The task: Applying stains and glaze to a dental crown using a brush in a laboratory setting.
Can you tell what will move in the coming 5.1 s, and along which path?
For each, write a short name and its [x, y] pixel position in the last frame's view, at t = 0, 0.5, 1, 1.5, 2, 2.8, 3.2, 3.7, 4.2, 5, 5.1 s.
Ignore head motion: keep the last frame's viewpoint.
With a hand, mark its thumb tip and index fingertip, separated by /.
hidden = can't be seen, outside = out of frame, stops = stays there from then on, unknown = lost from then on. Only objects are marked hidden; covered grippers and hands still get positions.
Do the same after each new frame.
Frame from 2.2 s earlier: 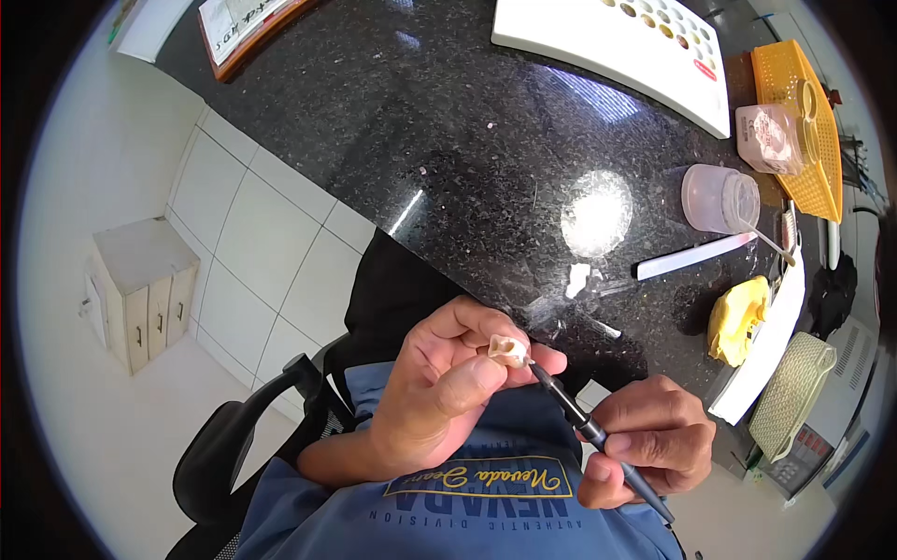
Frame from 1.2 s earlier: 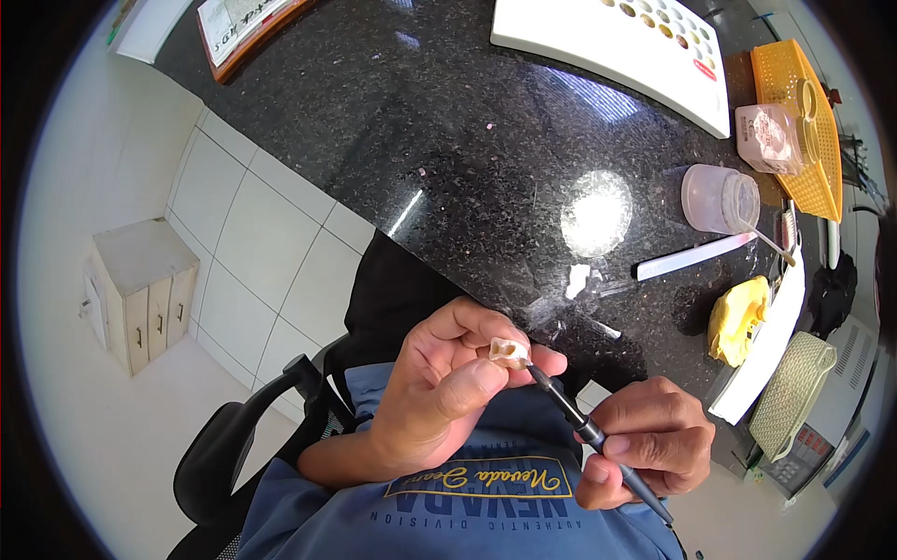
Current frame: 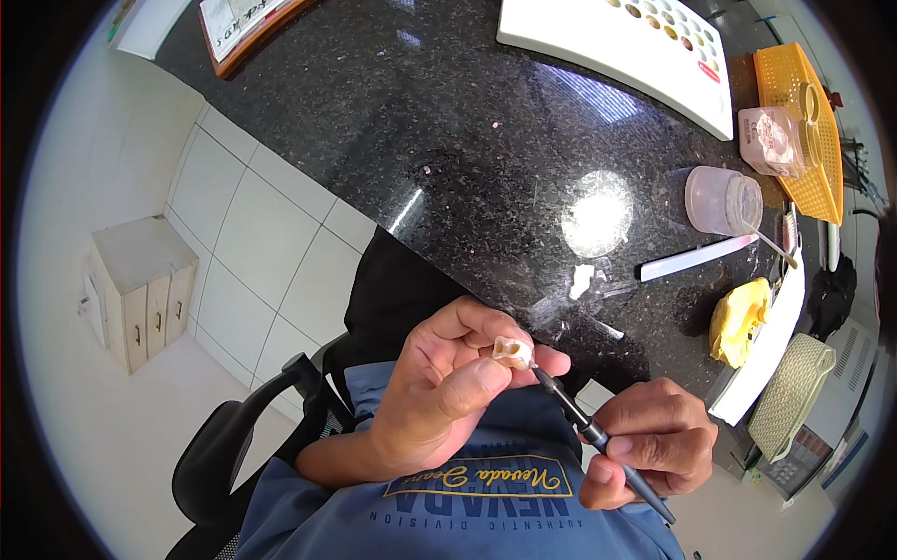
small ceramic dental crown: [513, 353] [513, 353] [513, 352] [514, 352] [506, 350] [478, 342] [479, 344] [480, 345] [482, 345] [495, 346] [495, 346]
dark fine-tipped brush: [601, 441] [601, 442] [602, 444] [602, 443] [669, 414] [646, 391] [651, 394] [649, 383] [652, 385] [590, 439] [590, 439]
right hand: [572, 458]/[615, 444] [569, 463]/[615, 444] [565, 467]/[614, 446] [568, 461]/[613, 445] [640, 437]/[661, 424] [617, 378]/[649, 367] [620, 379]/[655, 367] [621, 370]/[654, 356] [624, 371]/[656, 357] [559, 463]/[602, 442] [557, 462]/[599, 441]

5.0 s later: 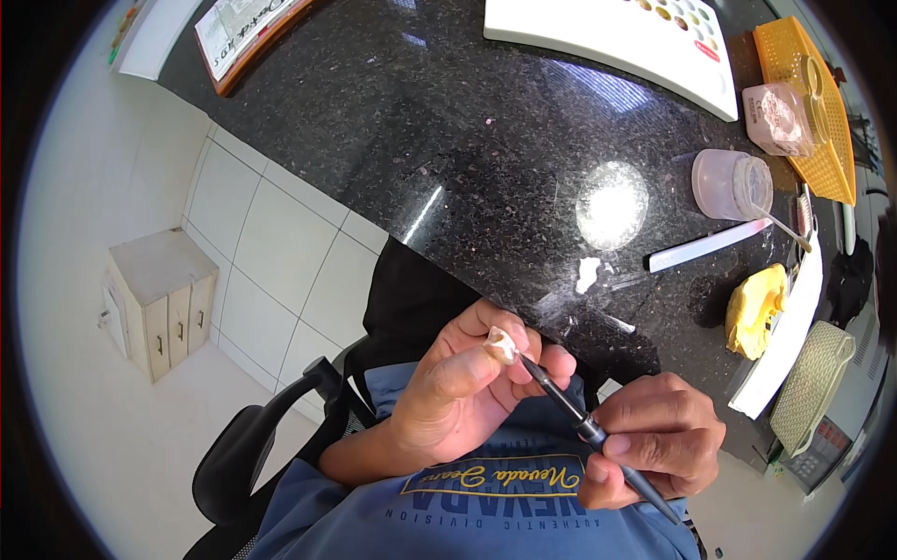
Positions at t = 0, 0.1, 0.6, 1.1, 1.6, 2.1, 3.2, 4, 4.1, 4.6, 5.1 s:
small ceramic dental crown: [500, 344] [500, 345] [501, 345] [502, 345] [501, 346] [501, 346] [505, 343] [702, 437] [748, 407] [768, 389] [771, 399]
dark fine-tipped brush: [598, 438] [598, 439] [599, 437] [601, 439] [597, 435] [599, 436] [619, 441] [802, 316] [807, 285] [752, 404] [787, 451]
white paper tissue: [786, 333] [786, 333] [786, 333] [786, 333] [786, 333] [786, 333] [786, 333] [760, 318] [749, 322] [791, 321] [800, 356]
left hand: [483, 349]/[503, 341] [484, 350]/[504, 342] [486, 352]/[506, 342] [484, 354]/[504, 343] [483, 355]/[506, 341] [484, 353]/[508, 343] [481, 356]/[504, 341] [696, 448]/[705, 426] [737, 427]/[744, 402] [754, 408]/[767, 378] [758, 417]/[769, 390]
right hand: [567, 463]/[610, 441] [565, 462]/[607, 441] [565, 461]/[607, 439] [568, 459]/[607, 441] [566, 459]/[605, 439] [566, 459]/[609, 440] [598, 461]/[634, 445] [791, 283]/[806, 300] [787, 263]/[804, 287] [726, 387]/[758, 377] [779, 421]/[790, 409]

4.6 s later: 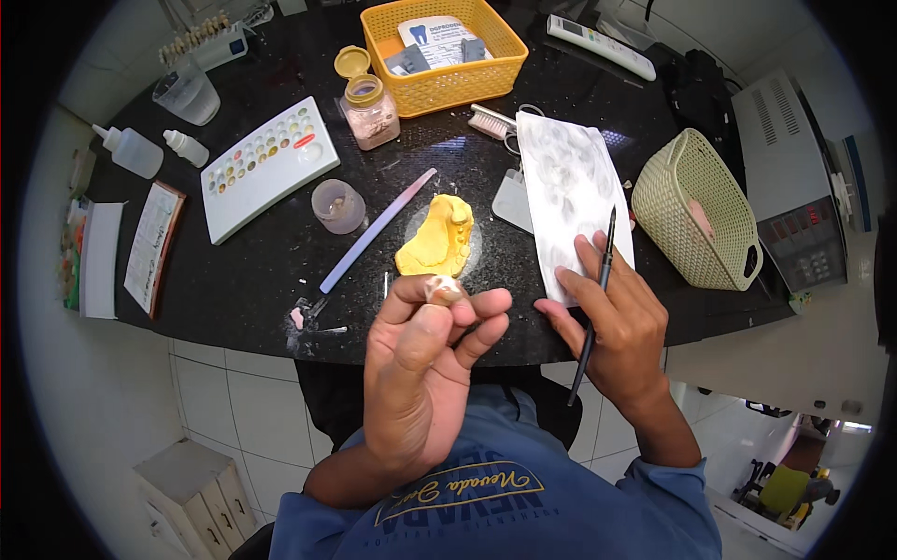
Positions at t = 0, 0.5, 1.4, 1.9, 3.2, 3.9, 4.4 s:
small ceramic dental crown: [444, 291] [501, 290] [522, 293] [527, 299] [393, 362] [393, 370] [464, 402]
dark fine-tipped brush: [598, 297] [639, 305] [625, 294] [631, 303] [486, 31] [171, 49] [653, 272]
white paper tissue: [575, 200] [551, 223] [506, 210] [509, 216] [515, 254] stops
left hand: [429, 316]/[434, 285] [488, 315]/[490, 286] [518, 320]/[509, 289] [524, 327]/[516, 292] [389, 370]/[383, 356] [389, 384]/[386, 363] [462, 411]/[464, 380]
right hand: [551, 306]/[573, 272] [574, 293]/[578, 272] [555, 308]/[554, 284] [565, 311]/[564, 287] [449, 46]/[446, 14] [155, 57]/[176, 36] [631, 258]/[639, 240]

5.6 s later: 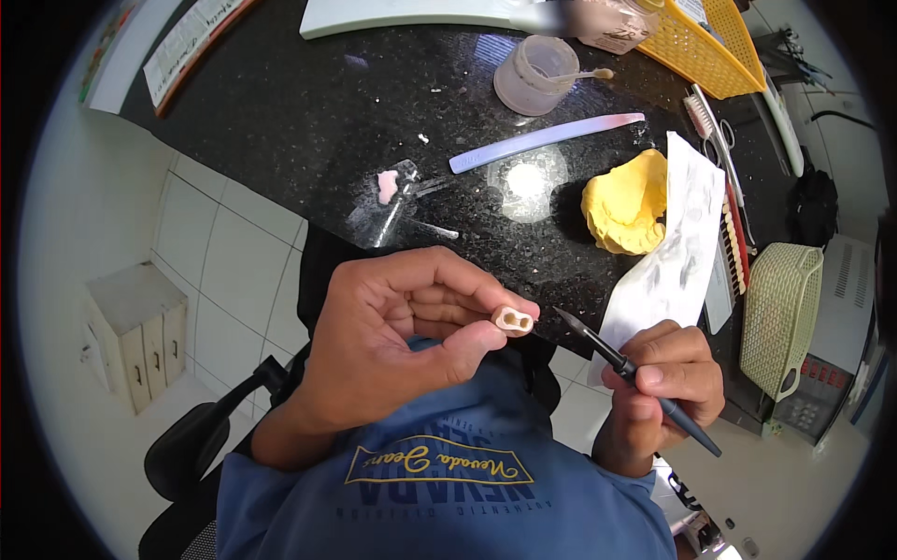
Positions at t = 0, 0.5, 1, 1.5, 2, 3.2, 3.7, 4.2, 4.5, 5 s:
dark fine-tipped brush: [638, 378] [627, 390] [622, 395] [623, 393] [623, 393] [660, 361] [658, 361] [659, 362] [659, 363] [669, 372]
right hand: [610, 394]/[641, 372] [616, 400]/[637, 385] [603, 399]/[629, 389] [603, 400]/[630, 392] [602, 401]/[628, 390] [616, 359]/[638, 336] [617, 360]/[638, 335] [620, 360]/[638, 335] [621, 361]/[640, 337] [657, 394]/[685, 351]

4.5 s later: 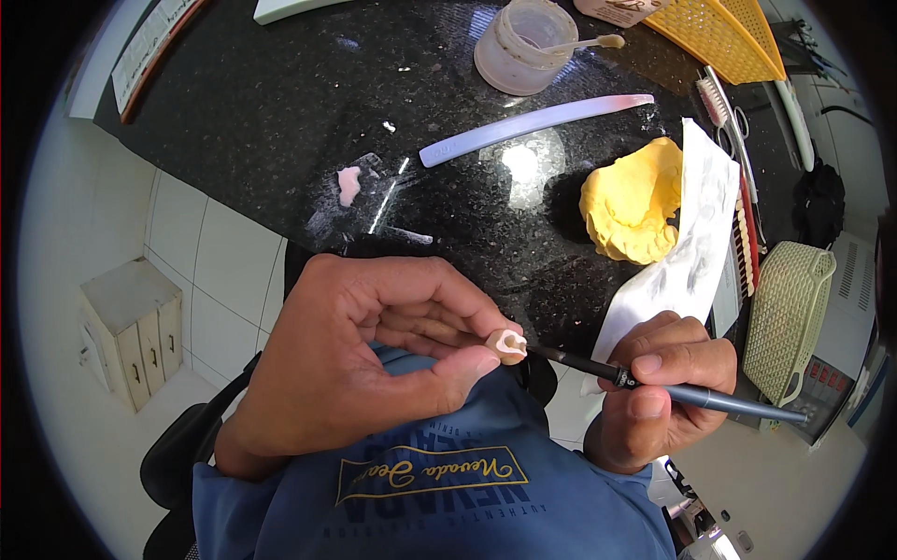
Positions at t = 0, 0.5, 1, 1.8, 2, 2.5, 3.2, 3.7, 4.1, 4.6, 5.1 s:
small ceramic dental crown: [507, 345] [506, 346] [587, 407] [593, 364] [583, 358] [470, 345] [481, 352] [488, 371] [568, 380] [592, 381] [592, 380]
dark fine-tipped brush: [663, 388] [674, 398] [691, 406] [725, 409] [718, 417] [640, 439] [640, 448] [651, 409] [676, 431] [682, 430] [678, 423]
right hand: [621, 384]/[644, 357] [659, 422]/[693, 375] [672, 390]/[690, 374] [711, 402]/[710, 381] [698, 432]/[720, 415] [606, 447]/[649, 448] [620, 456]/[655, 438] [572, 397]/[615, 369] [633, 388]/[646, 373] [613, 398]/[640, 383] [604, 396]/[629, 379]

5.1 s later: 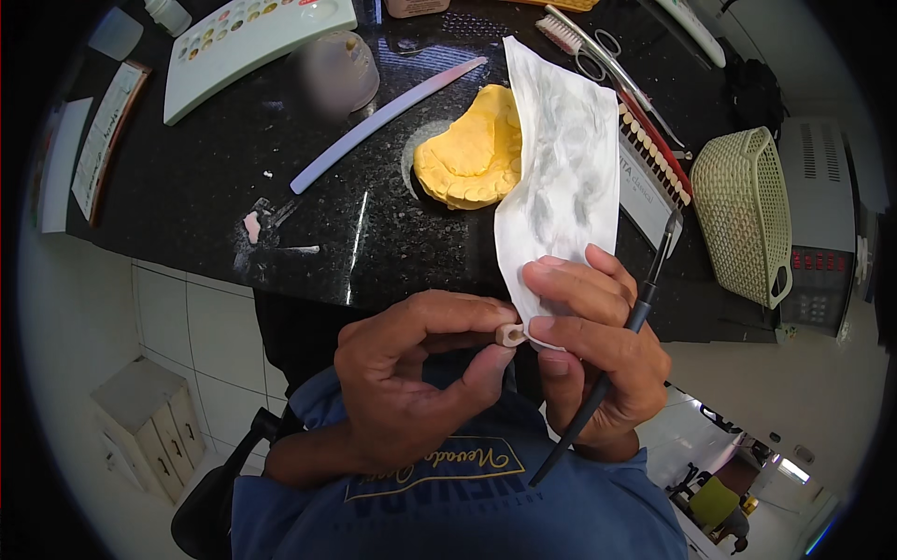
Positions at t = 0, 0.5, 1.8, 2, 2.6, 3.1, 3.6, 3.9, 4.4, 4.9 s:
small ceramic dental crown: [510, 335] [518, 335] [471, 330] [464, 330] [425, 338] [406, 337] [399, 331] [400, 331] [383, 338] [388, 337]
dark fine-tipped brush: [619, 353] [633, 352] [666, 337] [681, 340] [590, 367] [571, 336] [540, 328] [540, 329] [504, 356] [510, 373]
left hand: [501, 355]/[501, 313] [507, 357]/[508, 315] [461, 352]/[460, 315] [451, 347]/[452, 313] [416, 358]/[412, 327] [399, 353]/[391, 320] [394, 345]/[384, 314] [393, 347]/[384, 314] [371, 354]/[374, 328] [376, 357]/[379, 322]
right hand: [526, 346]/[540, 321] [539, 345]/[554, 319] [631, 404]/[613, 304] [702, 447]/[687, 279] [585, 388]/[580, 329] [559, 377]/[581, 309] [506, 352]/[534, 299] [497, 359]/[529, 302] [502, 380]/[509, 346] [498, 385]/[504, 367]

